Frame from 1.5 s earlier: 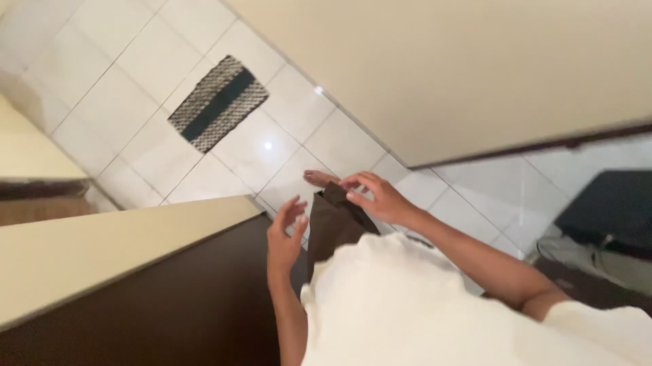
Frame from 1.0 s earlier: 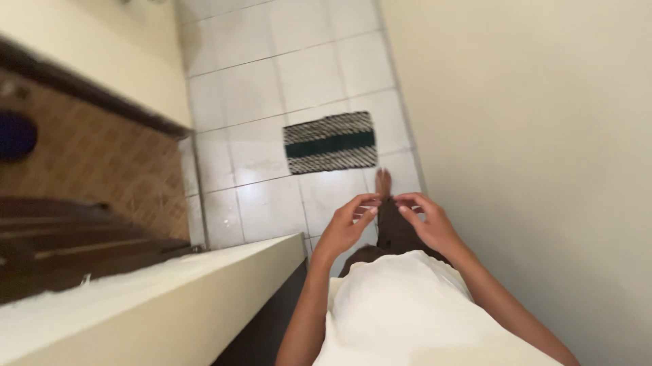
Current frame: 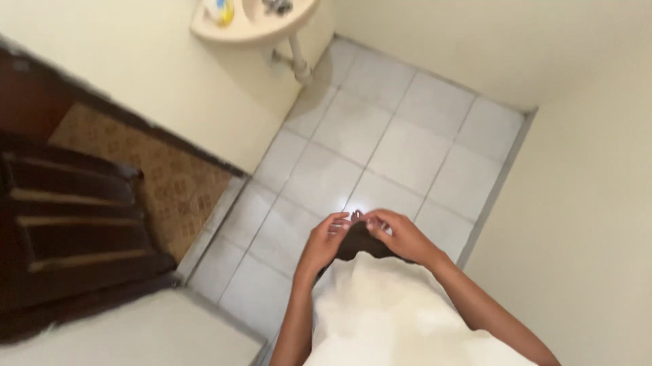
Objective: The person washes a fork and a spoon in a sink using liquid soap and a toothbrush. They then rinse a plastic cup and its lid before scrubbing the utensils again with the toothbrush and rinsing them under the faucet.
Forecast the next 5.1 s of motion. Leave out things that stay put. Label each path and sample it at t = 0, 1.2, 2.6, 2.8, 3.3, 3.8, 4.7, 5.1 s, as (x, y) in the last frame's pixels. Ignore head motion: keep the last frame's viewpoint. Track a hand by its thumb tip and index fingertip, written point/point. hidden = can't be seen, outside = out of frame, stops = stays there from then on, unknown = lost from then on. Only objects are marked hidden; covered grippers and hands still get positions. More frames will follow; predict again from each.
metal spoon: hidden (352, 152) (383, 216) (384, 209) (368, 197) (372, 198) (374, 195) (387, 202)
metal faucet lever: hidden (383, 101) (368, 264) (349, 309) stops
left hand: (345, 226)/(347, 216) (354, 220)/(355, 209) (373, 194)/(383, 194) (375, 191)/(380, 185) (371, 192)/(381, 185) (373, 193)/(384, 189) (376, 186)/(385, 181) (375, 189)/(374, 181)
right hand: (369, 225)/(364, 220) (368, 156)/(368, 148) (397, 184)/(394, 176) (387, 215)/(398, 203) (383, 209)/(383, 213) (387, 214)/(387, 212) (390, 207)/(386, 209) (397, 213)/(394, 215)

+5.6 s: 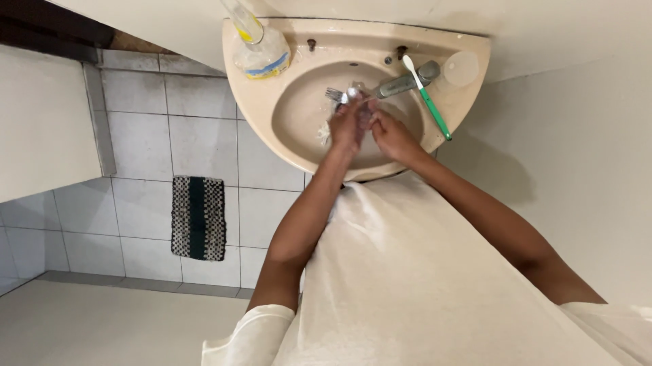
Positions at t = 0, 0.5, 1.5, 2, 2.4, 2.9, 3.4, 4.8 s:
metal spoon: (361, 104) (362, 101) (375, 128) (365, 122) (362, 115) (353, 120) (316, 130) (329, 87)
clear soap spray bottle with yellow nozzle: (258, 45) (258, 45) (258, 45) (258, 45) (258, 45) (258, 45) (282, 15) (346, 93)
left hand: (357, 97)/(364, 98) (366, 107)/(370, 108) (352, 98)/(353, 92) (339, 101)/(349, 92) (335, 92)/(345, 89) (331, 93)/(342, 84) (283, 89)/(303, 91) (306, 46)/(328, 42)
right hand: (374, 121)/(370, 121) (373, 121)/(369, 120) (357, 107)/(360, 115) (357, 108)/(359, 109) (400, 117)/(406, 95) (377, 99)/(402, 50) outside (336, 63)/(345, 45)

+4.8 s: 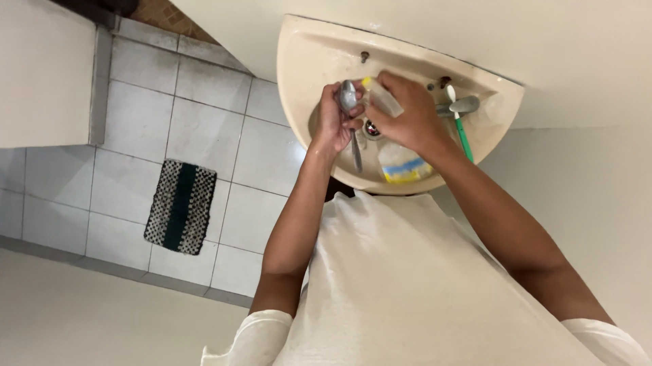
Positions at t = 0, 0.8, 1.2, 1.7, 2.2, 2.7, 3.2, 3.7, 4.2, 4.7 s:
metal spoon: (352, 124) (352, 142) (372, 129) (371, 144) (365, 152) (368, 156) (356, 153) (361, 149) (362, 149) (357, 155)
clear soap spray bottle with yellow nozzle: (395, 142) (335, 48) (349, 53) stops
green and white toothbrush: (461, 127) (461, 127) (461, 127) (461, 127) (461, 127) (459, 112) (465, 123) (469, 115) (471, 115) (463, 120)
left hand: (338, 83)/(359, 83) (329, 105)/(330, 118) (369, 123)/(375, 117) (360, 129)/(364, 126) (357, 131)/(360, 120) (346, 122)/(362, 130) (357, 117)/(359, 126) (367, 140)/(372, 135) (368, 145)/(374, 132) (363, 150)/(368, 142)
right hand: (368, 105)/(379, 90) (331, 65)/(355, 4) (382, 141)/(388, 134) (379, 154)/(385, 148) (376, 157)/(378, 157) (414, 152)/(428, 145) (421, 149)/(424, 149) (411, 152)/(409, 138) (406, 149)/(407, 136) (402, 158)/(400, 142)

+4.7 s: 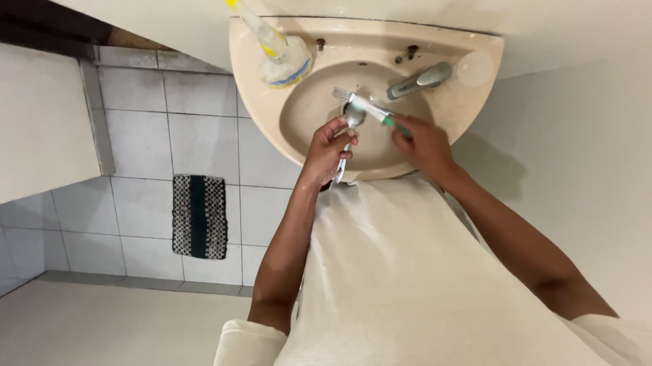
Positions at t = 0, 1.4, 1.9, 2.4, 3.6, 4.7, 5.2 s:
metal spoon: (347, 139) (330, 137) (335, 137) (339, 139) (345, 128) (348, 126) (348, 119)
green and white toothbrush: (388, 120) (387, 128) (375, 125) (379, 131) (376, 129) stops
left hand: (352, 133)/(356, 122) (340, 128)/(343, 120) (339, 129)/(347, 124) (331, 130)/(349, 123) (346, 126)/(349, 111) (351, 124)/(352, 106) (348, 119)/(348, 103)
right hand: (394, 132)/(389, 115) (390, 137)/(389, 129) (383, 140)/(376, 122) (387, 144)/(379, 127) (389, 143)/(379, 126) (391, 141)/(380, 121) (388, 137)/(378, 118)

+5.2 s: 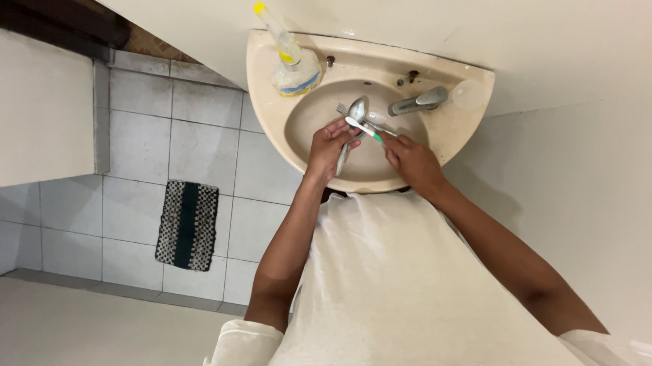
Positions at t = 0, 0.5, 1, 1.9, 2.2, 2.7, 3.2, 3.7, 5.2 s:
metal spoon: (350, 132) (350, 128) (340, 144) (348, 158) (354, 155) (352, 149) (356, 142) (375, 152) (357, 138)
green and white toothbrush: (378, 138) (385, 152) (413, 143) (397, 127) stops
left hand: (351, 132)/(352, 118) (350, 119)/(350, 112) (344, 128)/(345, 125) (351, 139)/(353, 137) (356, 137)/(362, 127) (353, 125)/(358, 128) (350, 117)/(353, 112) (350, 134)/(362, 122) (345, 123)/(347, 111)
right hand: (388, 151)/(380, 133) (395, 162)/(386, 148) (419, 155)/(416, 140) (400, 136)/(410, 127) (388, 125)/(397, 117) (387, 124)/(397, 113) (353, 132)/(348, 137) (360, 138)/(359, 147) (350, 131)/(345, 126)

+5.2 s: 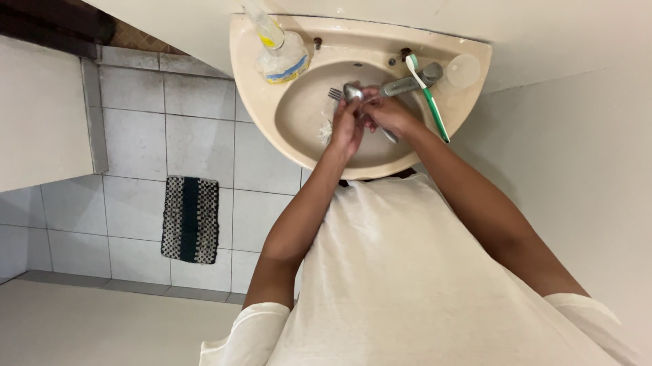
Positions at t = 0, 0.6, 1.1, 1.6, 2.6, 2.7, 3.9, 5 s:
metal spoon: (369, 112) (387, 120) (373, 110) (377, 118) (382, 123) (382, 118) (420, 68) (427, 52)
left hand: (357, 96)/(359, 82) (357, 98)/(370, 96) (363, 103)/(362, 87) (359, 111)/(365, 102) (366, 115)/(365, 106) (368, 112)/(367, 104) (385, 71)/(386, 65) (342, 115)/(340, 118)
right hand: (361, 104)/(356, 98) (379, 113)/(377, 108) (370, 113)/(369, 116) (382, 125)/(382, 122) (410, 147)/(407, 144) (413, 146)/(411, 140) (462, 73)/(460, 68) (370, 104)/(369, 98)

